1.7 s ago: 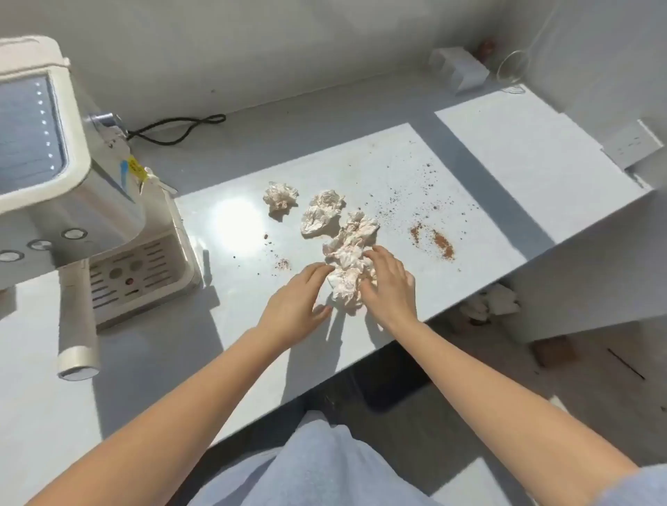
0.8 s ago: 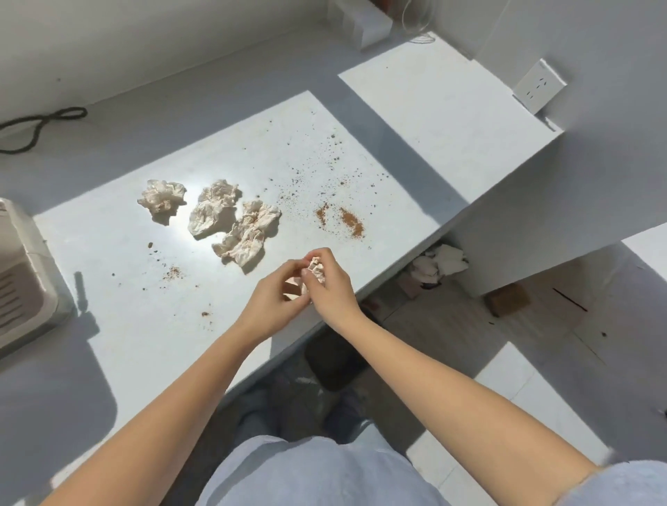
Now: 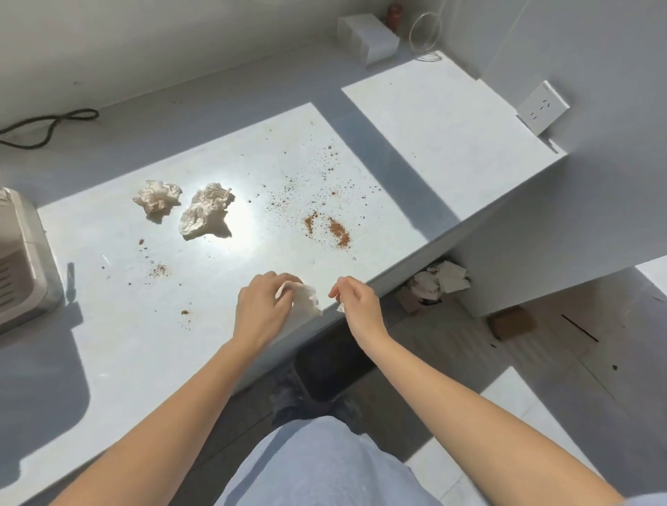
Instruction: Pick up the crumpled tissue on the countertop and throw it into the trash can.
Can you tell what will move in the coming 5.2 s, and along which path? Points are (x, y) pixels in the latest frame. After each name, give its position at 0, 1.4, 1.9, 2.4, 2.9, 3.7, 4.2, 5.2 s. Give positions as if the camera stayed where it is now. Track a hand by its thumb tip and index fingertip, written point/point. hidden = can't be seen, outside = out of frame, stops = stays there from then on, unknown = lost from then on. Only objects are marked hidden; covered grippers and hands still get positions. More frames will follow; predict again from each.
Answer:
crumpled white tissue: (341, 307) (346, 384) (346, 354) stops
crumpled white tissue: (299, 300) (322, 402) (319, 357) stops
crumpled white tissue: (206, 210) (206, 210) (206, 210) (206, 210) (206, 210) (209, 216) (224, 235) (313, 246)
small crumpled white tissue: (156, 197) (156, 197) (156, 197) (156, 197) (156, 197) (167, 195) (195, 207) (276, 249)
left hand: (287, 286)/(299, 283) (338, 350)/(330, 362) (344, 354)/(332, 353) (379, 331)/(369, 312) (348, 267)/(329, 225) (158, 217)/(152, 189) (170, 199)/(167, 197) (272, 222)/(287, 222)
right hand: (339, 282)/(331, 299) (357, 357)/(347, 362) (361, 355)/(356, 369) (394, 323)/(401, 308) (364, 252)/(366, 225) (204, 208)/(206, 186) (213, 213)/(201, 209) (313, 229)/(303, 224)

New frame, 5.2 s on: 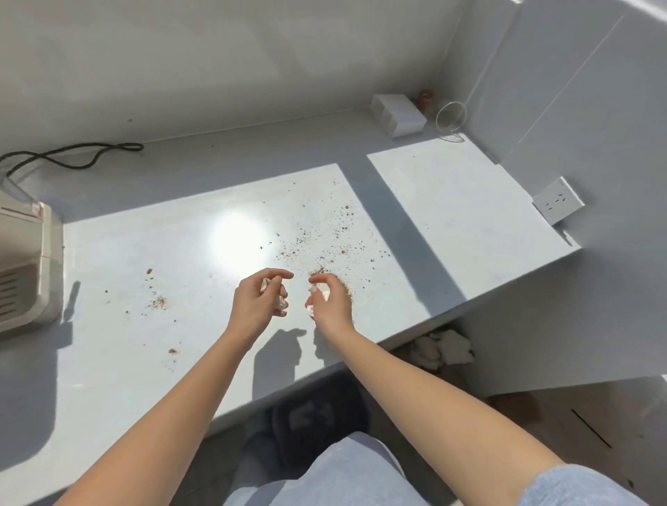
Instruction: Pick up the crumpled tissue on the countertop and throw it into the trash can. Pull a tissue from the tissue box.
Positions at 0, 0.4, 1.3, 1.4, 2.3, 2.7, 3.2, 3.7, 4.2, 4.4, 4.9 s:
crumpled white tissue: (316, 299) (327, 350) (344, 434) (332, 421) (332, 421) hidden hidden hidden hidden hidden hidden
small crumpled white tissue: (278, 298) (284, 354) (292, 439) (303, 426) (303, 426) hidden hidden hidden hidden hidden hidden
left hand: (277, 277)/(292, 279) (333, 338)/(318, 366) (301, 406)/(314, 425) (297, 411)/(304, 432) (284, 376)/(303, 376) (49, 383)/(33, 336) outside outside outside outside outside
right hand: (317, 288)/(308, 283) (338, 324)/(351, 357) (358, 400)/(347, 414) (360, 402)/(349, 418) (339, 342)/(305, 359) (22, 350)/(8, 335) outside outside outside outside outside

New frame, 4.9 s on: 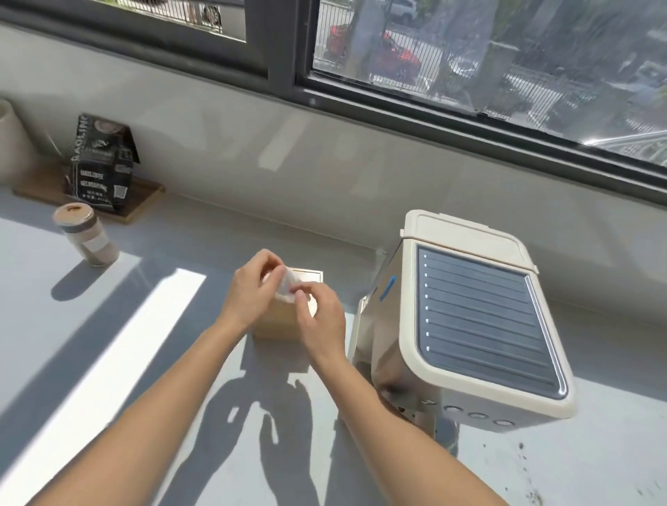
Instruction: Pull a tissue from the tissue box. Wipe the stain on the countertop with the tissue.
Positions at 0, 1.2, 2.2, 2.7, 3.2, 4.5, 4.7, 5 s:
flat white tissue sheet: (289, 285) (280, 303) outside outside outside outside outside outside
left hand: (281, 267)/(283, 273) (291, 267)/(293, 269) outside/(413, 492) outside outside outside outside outside
right hand: (299, 293)/(291, 290) (297, 281)/(294, 276) outside outside outside outside outside outside

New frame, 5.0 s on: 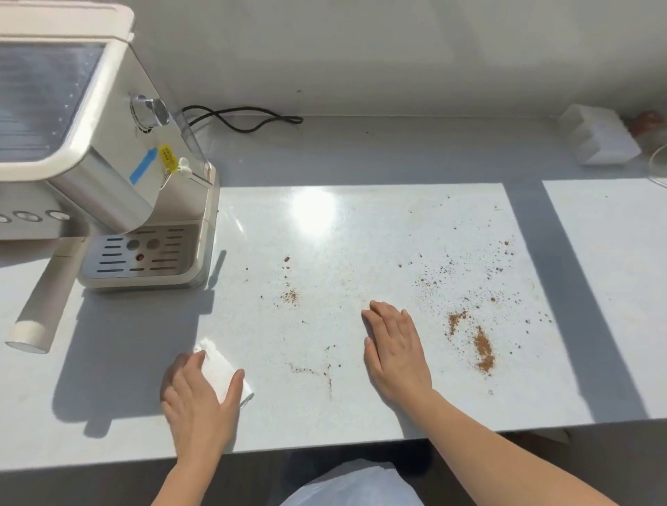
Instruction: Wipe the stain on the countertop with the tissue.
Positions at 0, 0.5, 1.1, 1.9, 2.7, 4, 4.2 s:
flat white tissue sheet: (214, 378) (280, 383) (234, 367) (273, 275) (328, 377) (447, 349) (430, 371)
left hand: (236, 371)/(198, 367) (296, 377)/(300, 339) (247, 358)/(226, 327) (294, 275)/(294, 244) (348, 373)/(326, 336) (469, 345)/(451, 308) (452, 369)/(428, 330)
right hand: (370, 338)/(366, 312) (371, 337)/(366, 311) (372, 338)/(368, 312) (371, 338)/(367, 312) (420, 323)/(418, 287) (555, 314)/(575, 288) (559, 315)/(577, 288)

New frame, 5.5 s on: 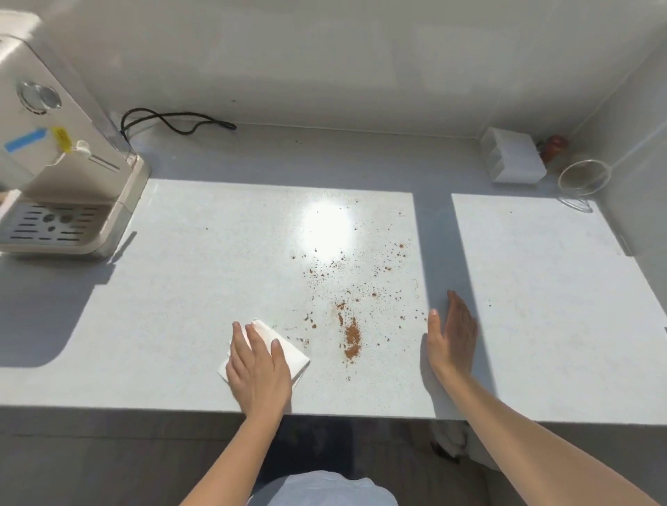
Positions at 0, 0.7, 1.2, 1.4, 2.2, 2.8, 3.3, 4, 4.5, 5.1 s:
flat white tissue sheet: (267, 358) (391, 413) (451, 372) (459, 369) (457, 314) (398, 362) (401, 367) (465, 330) (395, 297) (384, 246)
left hand: (271, 342)/(246, 322) (375, 407)/(368, 383) (271, 329)/(281, 312) (255, 303)/(256, 284) (249, 298)/(241, 275) (250, 300)/(245, 276) (250, 299)/(248, 270) (261, 268)/(257, 243) stops
right hand: (436, 312)/(451, 294) (398, 415)/(390, 401) (450, 372)/(442, 369) (451, 359)/(448, 356) (430, 320)/(446, 290) (359, 360)/(397, 331) (366, 350)/(413, 339) (447, 324)/(472, 309) (380, 296)/(394, 270) (368, 254)/(374, 229)

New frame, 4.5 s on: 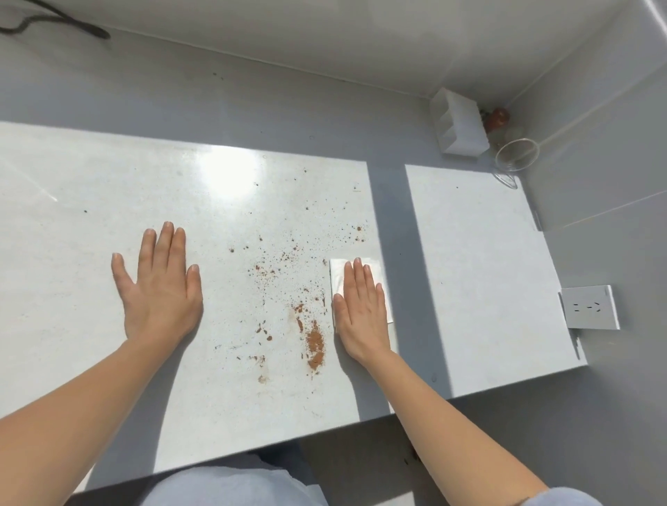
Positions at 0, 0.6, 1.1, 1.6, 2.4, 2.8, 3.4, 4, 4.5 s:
flat white tissue sheet: (359, 292) (342, 230) (400, 232) (269, 221) (239, 199) (257, 215) (316, 249) (367, 194) (357, 242)
right hand: (342, 292)/(356, 261) (325, 241)/(329, 209) (387, 230)/(404, 211) (260, 239)/(244, 206) (238, 221)/(212, 193) (248, 213)/(228, 192) (314, 270)/(293, 244) (356, 198)/(367, 176) (341, 248)/(353, 218)

